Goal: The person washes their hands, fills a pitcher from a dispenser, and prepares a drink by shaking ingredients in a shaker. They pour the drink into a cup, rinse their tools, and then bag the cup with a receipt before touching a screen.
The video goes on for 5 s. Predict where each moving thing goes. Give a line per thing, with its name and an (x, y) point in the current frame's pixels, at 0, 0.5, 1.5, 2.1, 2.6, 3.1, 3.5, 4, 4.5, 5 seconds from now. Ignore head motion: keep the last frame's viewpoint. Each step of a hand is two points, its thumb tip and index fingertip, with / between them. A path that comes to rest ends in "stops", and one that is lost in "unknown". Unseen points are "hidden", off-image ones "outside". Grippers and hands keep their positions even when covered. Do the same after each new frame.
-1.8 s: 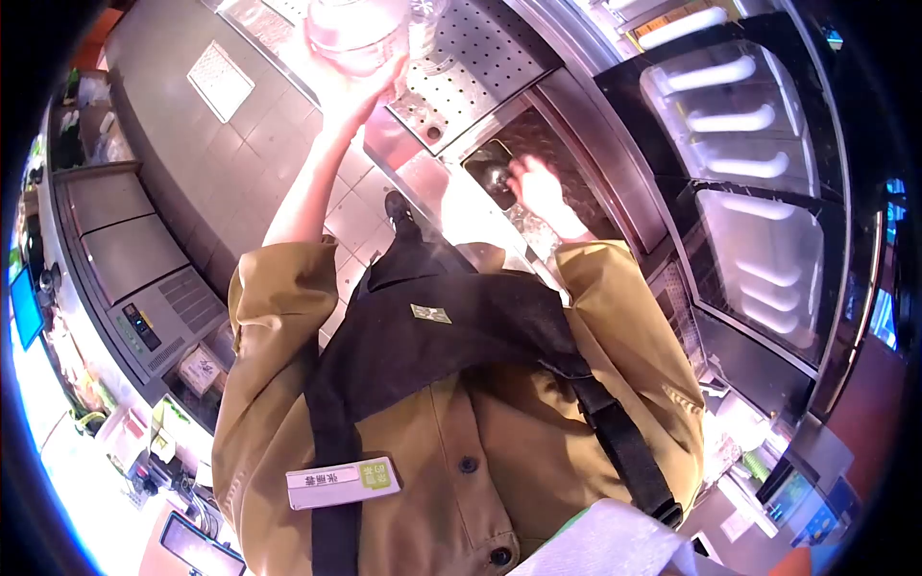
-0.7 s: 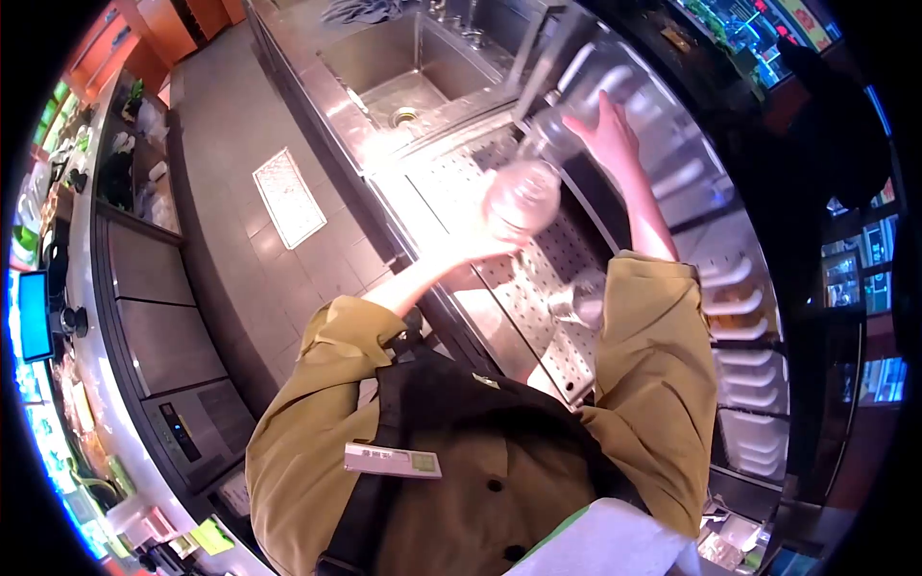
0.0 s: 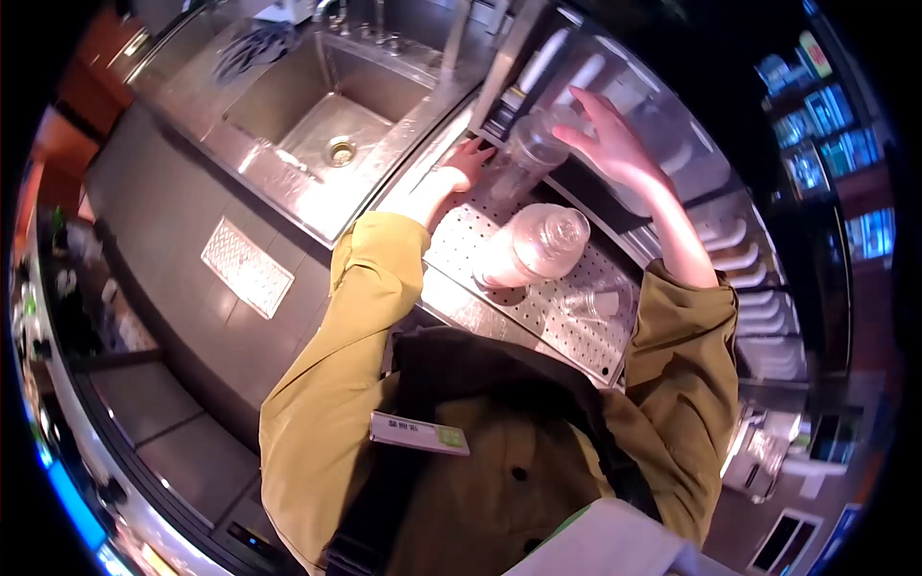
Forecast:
clear shaker body with measuring marks: (516, 256) (516, 256) (519, 290) (601, 446) (523, 520) (467, 573) (549, 474) (475, 527) outside outside
clear domed strainer lid: (555, 236) (555, 236) (529, 290) (588, 487) (553, 535) outside (577, 476) (550, 510) outside outside
small clear shaker cap: hidden (580, 216) (573, 311) (585, 505) (586, 509) (587, 514) (588, 518) (550, 563) outside outside
left hand: (478, 170)/(491, 151) (571, 234)/(586, 202) (487, 229)/(506, 236) (494, 294)/(541, 246) (341, 406)/(450, 291) outside/(401, 468) (397, 343)/(498, 270) (234, 346)/(354, 216) unknown
right hand: (558, 131)/(578, 89) (632, 225)/(632, 190) (569, 347)/(568, 260) (598, 545)/(622, 518) (550, 557)/outside (521, 560)/outside (532, 565)/(597, 524) outside outside outside

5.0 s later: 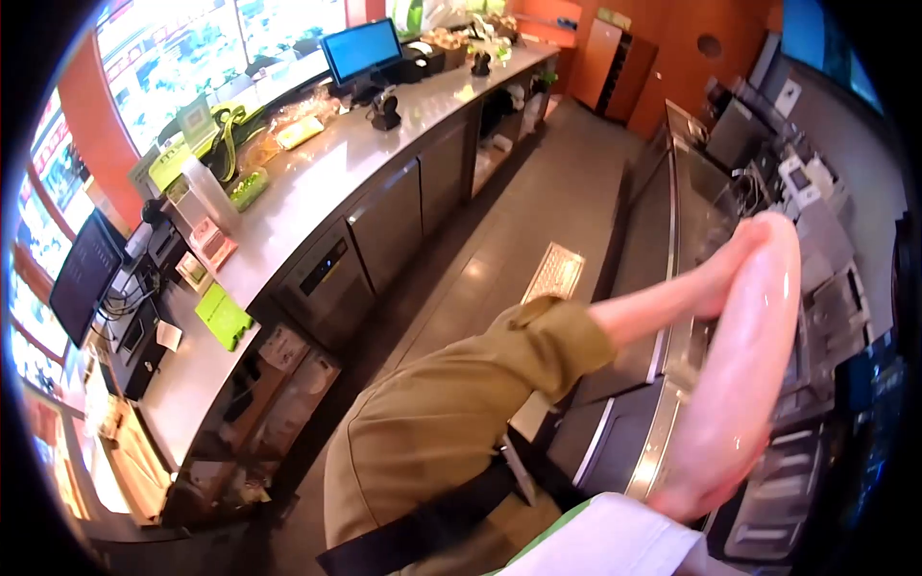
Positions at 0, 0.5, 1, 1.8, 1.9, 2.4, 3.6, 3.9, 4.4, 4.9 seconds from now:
clear shaker body with measuring marks: (752, 331) (762, 346) (789, 407) (770, 418) (786, 435) (741, 422) (736, 402) (737, 421) (677, 475) (683, 501)
clear domed strainer lid: (709, 461) (715, 464) (726, 508) (694, 515) (719, 514) (666, 512) (670, 466) (673, 472) (681, 519) (715, 509)
small clear shaker cap: (676, 495) (694, 499) (706, 534) hidden hidden hidden hidden hidden (696, 529) (756, 506)
left hand: (761, 219)/(792, 252) (769, 243)/(786, 288) (813, 308)/(828, 339) (794, 346)/(814, 360) (814, 352)/(827, 378) (781, 356)/(783, 385) (762, 356)/(768, 375) (761, 367)/(768, 392) (639, 496)/(693, 484) (653, 508)/(711, 476)
right hand: (706, 530)/(771, 500) (655, 497)/(741, 485) (678, 516)/(730, 525) (648, 532)/(693, 525) (638, 526)/(677, 514) (635, 530)/(690, 518) (641, 474)/(682, 457) (634, 475)/(686, 461) (704, 524)/(698, 513) (737, 511)/(753, 508)

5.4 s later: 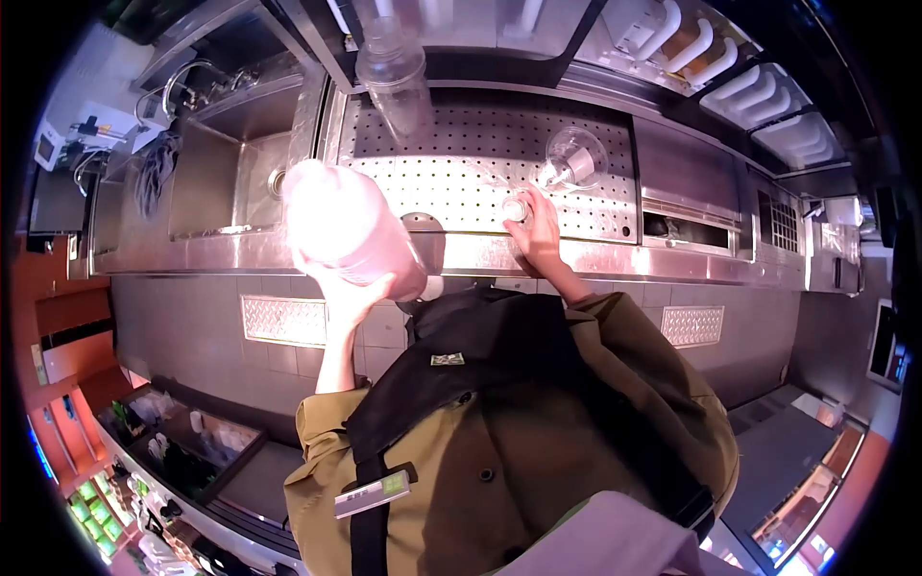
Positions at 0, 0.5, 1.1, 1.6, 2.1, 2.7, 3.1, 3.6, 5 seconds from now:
clear shaker body with measuring marks: (372, 252) (272, 227) (280, 207) (282, 186) (286, 176) (278, 166) (269, 164) (266, 167) (259, 163)
clear domed strainer lid: (329, 209) (249, 173) (301, 154) (381, 137) stops
clear plastic drink cup: (573, 158) (522, 138) (345, 172) (382, 167) stops
left hand: (396, 274)/(297, 233) (294, 243)/(224, 204) (295, 243)/(260, 166) (294, 220)/(302, 134) (286, 208)/(310, 129) (280, 199)/(313, 125) (277, 194)/(310, 123) (279, 192)/(312, 123) (281, 187)/(323, 121)
right hand: (509, 223)/(529, 188) (492, 169)/(555, 125) (312, 193)/(331, 126) (407, 106)/(400, 107) (410, 113)/(401, 121) (419, 113)/(409, 119) (418, 112)/(411, 116) (421, 111)/(408, 119) (412, 107)/(411, 113)

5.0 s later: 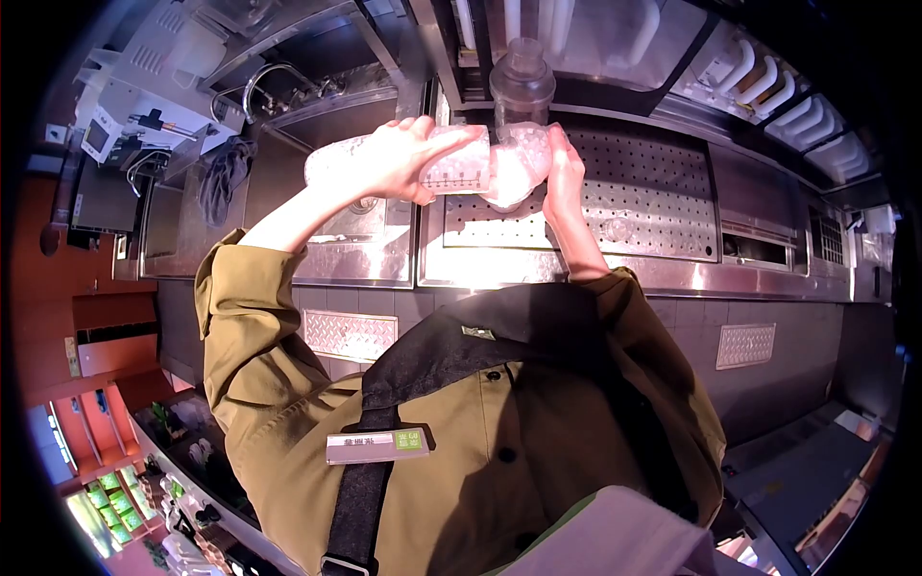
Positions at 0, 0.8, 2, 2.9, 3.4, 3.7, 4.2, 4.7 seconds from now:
clear shaker body with measuring marks: (403, 163) (430, 158) (248, 157) (263, 165) (294, 162) (296, 168) (259, 156) (256, 145)
clear domed strainer lid: (527, 150) (534, 146) (321, 120) (323, 154) (331, 151) (335, 143) (328, 160) (328, 165)
left hand: (423, 191)/(483, 129) (441, 208)/(418, 124) (282, 175)/(262, 151) (292, 189)/(270, 160) (298, 165)/(320, 159) (297, 167)/(304, 169) (287, 173)/(267, 159) (284, 161)/(268, 155)
right hand: (558, 128)/(547, 132) (566, 134)/(551, 129) (312, 131)/(329, 110) (310, 161)/(329, 159) (334, 129)/(345, 130) (340, 121)/(348, 121) (331, 137)/(342, 136) (331, 142)/(343, 141)

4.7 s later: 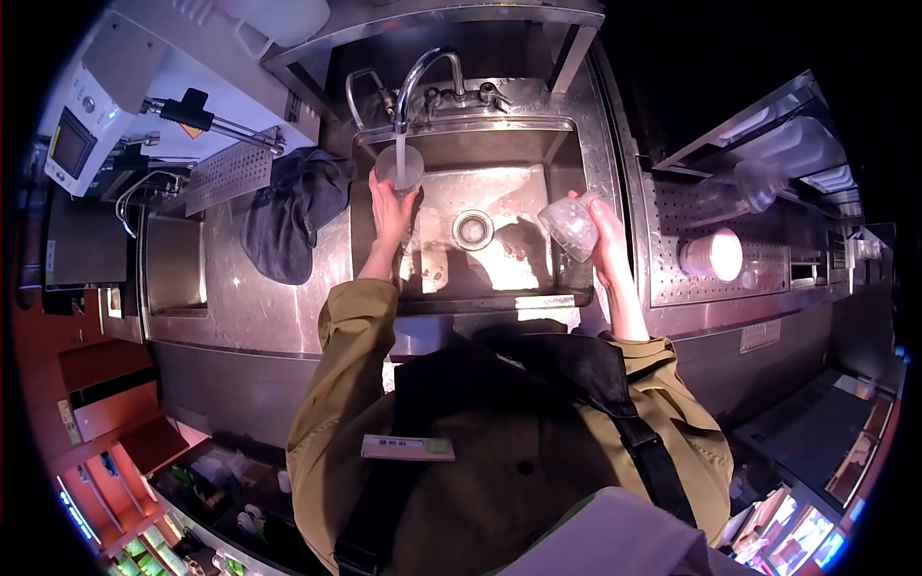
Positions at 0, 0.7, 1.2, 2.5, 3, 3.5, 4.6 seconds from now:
clear shaker body with measuring marks: (399, 170) (438, 209) (493, 193) (699, 191) stops
clear domed strainer lid: (571, 226) (598, 239) (607, 268) (750, 329) (768, 311) (640, 237) (499, 193)
clear plastic drink cup: (713, 256) (713, 256) (713, 256) (719, 255) (711, 259) (608, 237) (378, 220)
left hand: (413, 191)/(390, 181) (384, 222)/(392, 223) (436, 196)/(472, 178) (721, 287)/(714, 223) (712, 289)/(702, 223) (634, 270)/(578, 207) (410, 247)/(307, 218)
right hand: (594, 202)/(580, 194) (628, 217)/(604, 211) (636, 244)/(614, 238) (775, 329)/(756, 308) (793, 311)/(781, 290) (640, 251)/(650, 203) (491, 175)/(487, 154)

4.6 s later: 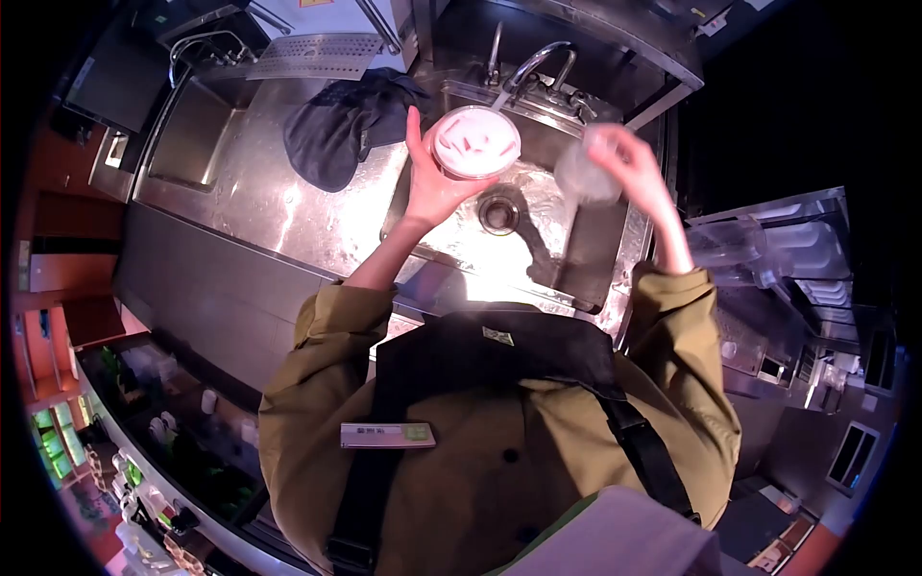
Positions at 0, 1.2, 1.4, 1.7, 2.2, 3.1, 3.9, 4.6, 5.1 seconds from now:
clear domed strainer lid: (588, 170) (528, 195) (532, 153) (455, 101) (452, 127) (457, 174) (458, 185) (446, 176) (760, 250)
clear plastic drink cup: (475, 145) (422, 122) (415, 129) (447, 144) (437, 151) (364, 157) (309, 231) (309, 248) (420, 192)
left hand: (494, 180)/(410, 112) (444, 156)/(336, 92) (437, 163)/(334, 97) (464, 175)/(364, 107) (461, 180)/(357, 104) (384, 180)/(275, 143) (347, 244)/(220, 247) (348, 265)/(219, 274) (454, 227)/(313, 170)
right hand: (592, 151)/(588, 137) (517, 186)/(527, 182) (535, 122)/(527, 126) (420, 67)/(424, 79) (397, 121)/(430, 114) (472, 171)/(459, 170) (444, 186)/(459, 172) (462, 179)/(451, 180) (768, 246)/(794, 242)

